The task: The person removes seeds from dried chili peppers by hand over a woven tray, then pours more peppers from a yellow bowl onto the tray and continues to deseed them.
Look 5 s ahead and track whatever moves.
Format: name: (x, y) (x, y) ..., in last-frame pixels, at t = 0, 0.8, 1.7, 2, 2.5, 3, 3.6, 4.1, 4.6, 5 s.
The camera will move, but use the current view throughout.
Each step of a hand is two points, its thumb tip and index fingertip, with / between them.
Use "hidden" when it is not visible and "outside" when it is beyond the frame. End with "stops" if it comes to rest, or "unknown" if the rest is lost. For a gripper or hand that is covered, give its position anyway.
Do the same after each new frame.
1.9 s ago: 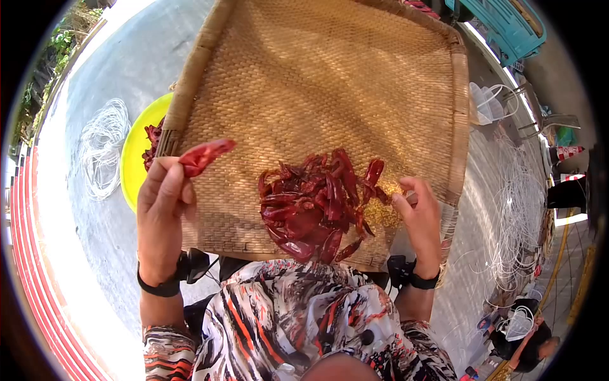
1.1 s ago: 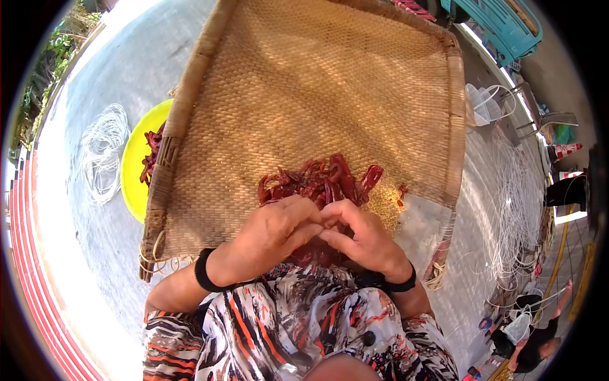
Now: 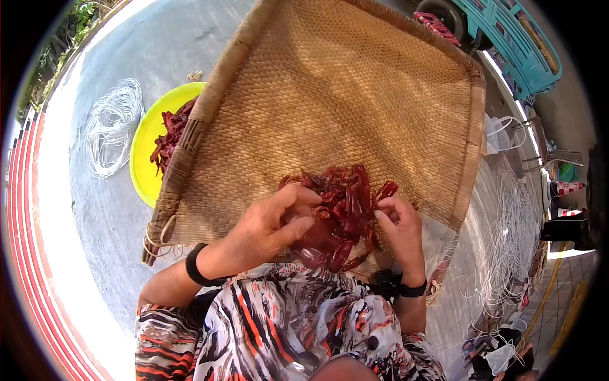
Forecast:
dark red dried chili: (385, 192) (385, 197) (310, 195) (147, 111) hidden hidden hidden hidden hidden hidden
glossy dried red chili: (341, 254) (341, 254) (341, 254) (341, 254) (348, 252) (352, 226) hidden hidden hidden hidden
long dried red chili: (363, 187) (363, 187) (363, 187) (363, 187) (363, 187) (363, 187) (363, 187) (363, 187) (346, 183) (304, 149)
left hand: (309, 219)/(313, 196) (139, 138)/(140, 131) (302, 186)/(308, 189) (127, 137)/(138, 126) (310, 232)/(319, 205) (339, 217)/(348, 210) (309, 201)/(319, 180) (171, 144)/(158, 109) (334, 191)/(332, 163) (264, 138)/(274, 143)
right hand: (376, 215)/(379, 208) (395, 197)/(395, 184) (358, 258)/(359, 236) (357, 265)/(353, 242) (360, 257)/(365, 242) (352, 246)/(364, 228) (348, 226)/(356, 197) (376, 193)/(383, 180) (357, 199)/(362, 185) (377, 190)/(378, 179)

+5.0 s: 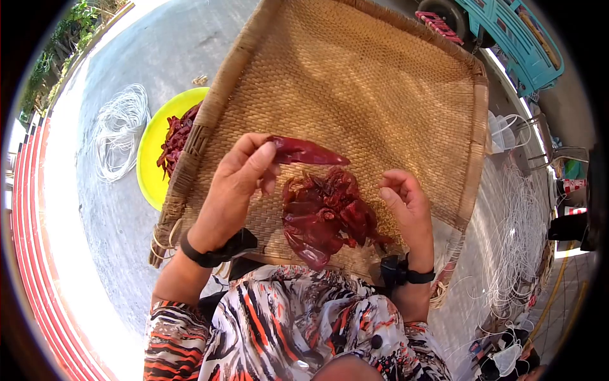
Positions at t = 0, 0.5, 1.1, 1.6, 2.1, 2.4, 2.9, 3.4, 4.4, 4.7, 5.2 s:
tapered dried red chili: (360, 217) (359, 213) (350, 217) (195, 127) hidden hidden hidden hidden hidden hidden hidden
broad dried red chili: hidden hidden hidden (361, 207) (332, 216) (190, 128) hidden hidden hidden hidden hidden
large pointed dried red chili: hidden hidden hidden hidden hidden (359, 219) (343, 210) (287, 155) hidden hidden hidden
torn dried red chili: hidden hidden hidden hidden hidden hidden hidden hidden (350, 219) (343, 210) (270, 172)
left hand: (266, 142)/(277, 147) (196, 143)/(197, 125) (339, 210)/(341, 207) (172, 130)/(159, 112) (320, 208)/(320, 197) (168, 139)/(178, 130) (306, 209)/(308, 185) (254, 164)/(262, 169) (344, 212)/(348, 198) (339, 205)/(340, 194) (269, 181)/(270, 168)
right hand: (380, 192)/(381, 181) (360, 226)/(368, 201) (356, 231)/(359, 215) (373, 209)/(374, 197) (346, 220)/(346, 202) (374, 224)/(375, 203) (363, 215)/(362, 206) (370, 226)/(374, 210) (366, 222)/(369, 214) (362, 218)/(366, 193) (352, 230)/(347, 207)

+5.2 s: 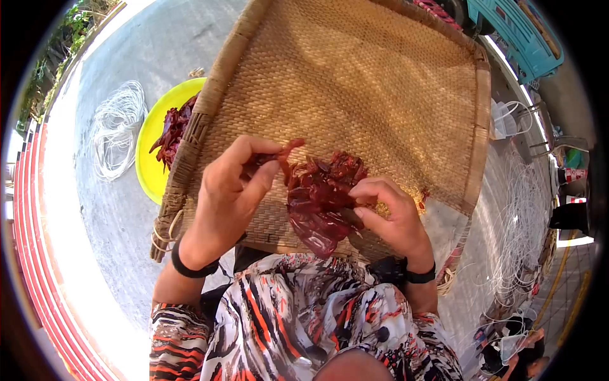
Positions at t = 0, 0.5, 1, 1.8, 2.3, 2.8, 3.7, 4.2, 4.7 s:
flat dried red chili: hidden (328, 194) (335, 207) hidden hidden hidden hidden hidden hidden
small dried chili piece: hidden hidden hidden (325, 183) (222, 114) hidden hidden hidden hidden
split dried red chili: hidden hidden hidden hidden hidden hidden (365, 186) (352, 180) (154, 142)
left hand: (274, 166)/(273, 153) (187, 148)/(181, 120) (323, 204)/(326, 196) (317, 188)/(316, 165) (207, 123)/(210, 125) (291, 170)/(288, 150) (356, 185)/(355, 177) (344, 186)/(340, 175) (154, 150)/(151, 134)
right hand: (360, 215)/(354, 192) (342, 199)/(340, 184) (349, 214)/(343, 208) (342, 186)/(345, 168) (381, 171)/(383, 157) (369, 180)/(369, 170) (378, 169)/(378, 158) (368, 174)/(369, 163) (380, 169)/(384, 154)

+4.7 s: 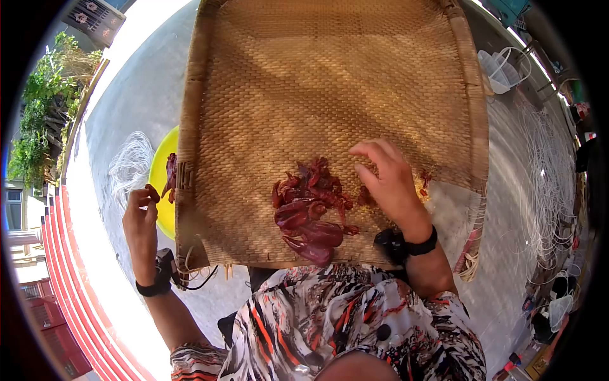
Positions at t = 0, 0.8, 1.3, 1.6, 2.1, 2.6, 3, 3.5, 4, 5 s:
thin shriveled red chili: hidden (320, 191) (320, 193) (316, 200) (317, 193) (172, 170) hidden hidden hidden hidden
crumpled dried chili pieces: hidden hidden hidden hidden hidden hidden hidden (317, 192) (282, 194) (211, 193)
left hand: (153, 200)/(148, 187) (310, 203)/(316, 179) (311, 202)/(311, 192) (310, 206)/(308, 199) (314, 201)/(315, 185) (166, 183)/(161, 168) (224, 191)/(216, 168) (316, 201)/(313, 188) (278, 197)/(283, 184) (213, 197)/(211, 187)
right hand: (359, 167)/(357, 150) (332, 185)/(332, 179) (329, 195)/(330, 182) (326, 206)/(323, 191) (330, 201)/(332, 189) (332, 179)/(329, 161) (329, 187)/(325, 175) (324, 201)/(322, 188) (330, 184)/(330, 169) (370, 168)/(376, 174)

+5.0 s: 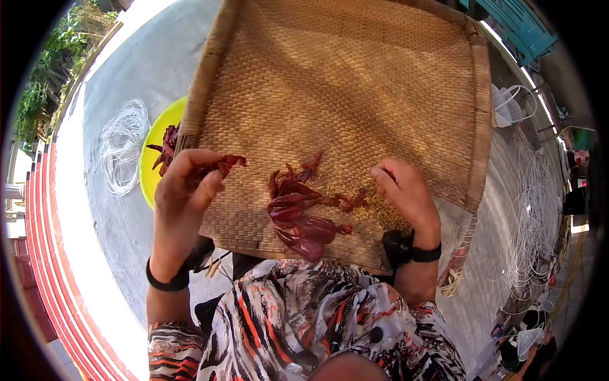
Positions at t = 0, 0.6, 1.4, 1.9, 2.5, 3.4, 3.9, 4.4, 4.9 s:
bunch of dried chili scraps: hidden hidden hidden hidden (277, 181) (293, 187) (309, 194) (314, 193) (313, 189)
left hand: (218, 171)/(218, 160) (241, 191)/(244, 171) (276, 202)/(273, 197) (234, 196)/(234, 174) (268, 190)/(274, 175) (286, 203)/(291, 190) (296, 204)/(303, 185) (305, 197)/(309, 183) (306, 197)/(302, 189)
right hand: (375, 171)/(378, 178) (337, 189)/(335, 180) (326, 199)/(323, 180) (316, 195)/(310, 182) (327, 204)/(329, 196) (334, 193)/(333, 184) (331, 196)/(331, 186) (332, 190)/(331, 179) (334, 187)/(333, 178)

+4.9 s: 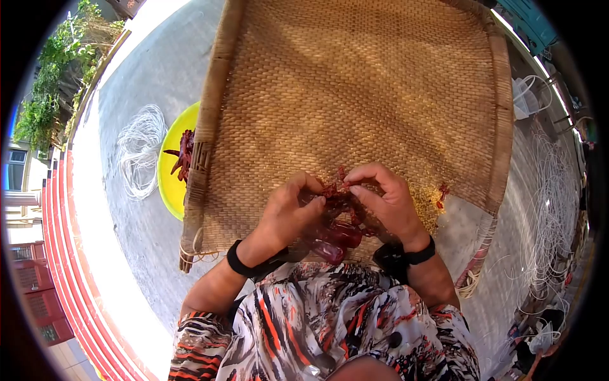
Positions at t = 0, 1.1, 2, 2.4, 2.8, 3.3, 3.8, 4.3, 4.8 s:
bunch of dried chili scraps: (332, 193) (172, 167) hidden hidden hidden hidden hidden hidden hidden
short dried red chili piece: hidden hidden (313, 212) (253, 186) hidden hidden hidden hidden hidden
curled dried chili scrap: hidden (322, 191) (322, 191) (322, 191) (322, 191) (326, 199) (334, 204) (163, 173) hidden
left hand: (326, 202)/(321, 193) (165, 175)/(167, 165) (316, 220)/(315, 207) (249, 198)/(246, 186) (289, 226)/(286, 211) (315, 205)/(323, 199) (330, 207)/(329, 200) (164, 178)/(160, 171) (318, 212)/(319, 194)
right hand: (353, 191)/(352, 181) (368, 182)/(366, 168) (344, 214)/(347, 199) (351, 196)/(350, 184) (356, 185)/(355, 176) (356, 185)/(355, 177) (344, 211)/(345, 198) (355, 193)/(354, 186) (348, 198)/(347, 189)

